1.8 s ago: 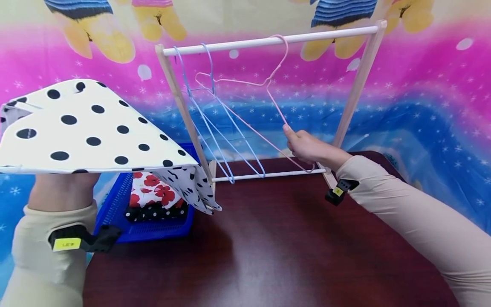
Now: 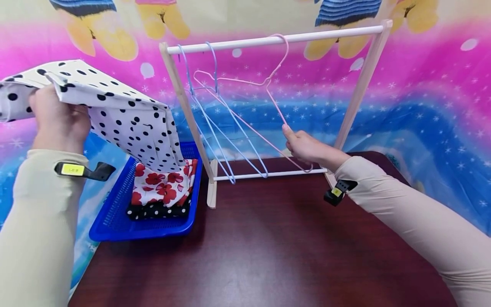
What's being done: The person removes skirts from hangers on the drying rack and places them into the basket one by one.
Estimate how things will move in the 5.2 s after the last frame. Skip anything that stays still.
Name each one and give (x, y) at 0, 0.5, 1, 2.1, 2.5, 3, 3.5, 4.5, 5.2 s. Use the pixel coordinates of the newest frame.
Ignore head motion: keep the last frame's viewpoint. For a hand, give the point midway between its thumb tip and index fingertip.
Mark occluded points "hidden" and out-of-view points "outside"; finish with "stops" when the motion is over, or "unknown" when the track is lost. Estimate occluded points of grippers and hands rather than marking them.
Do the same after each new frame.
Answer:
white skirt with black polka dots: hidden hidden hidden (109, 182) (131, 173) (142, 169) (142, 175) (139, 181) (145, 194)

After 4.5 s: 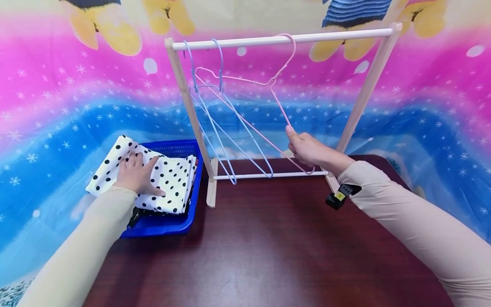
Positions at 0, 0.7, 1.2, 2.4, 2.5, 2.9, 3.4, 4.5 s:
white skirt with black polka dots: (146, 175) (151, 187) (152, 188) (151, 188) (151, 188) (151, 188) (146, 187) (146, 187)
pink wire hanger: (267, 106) (266, 106) (262, 106) (251, 108) (250, 108) (245, 109) (242, 109) (241, 111)
left hand: (162, 174) (168, 191) (170, 191) (168, 190) (168, 189) (166, 185) (169, 176) (195, 169)
right hand: (294, 139) (293, 140) (289, 140) (275, 143) (274, 144) (266, 146) (260, 148) (254, 150)

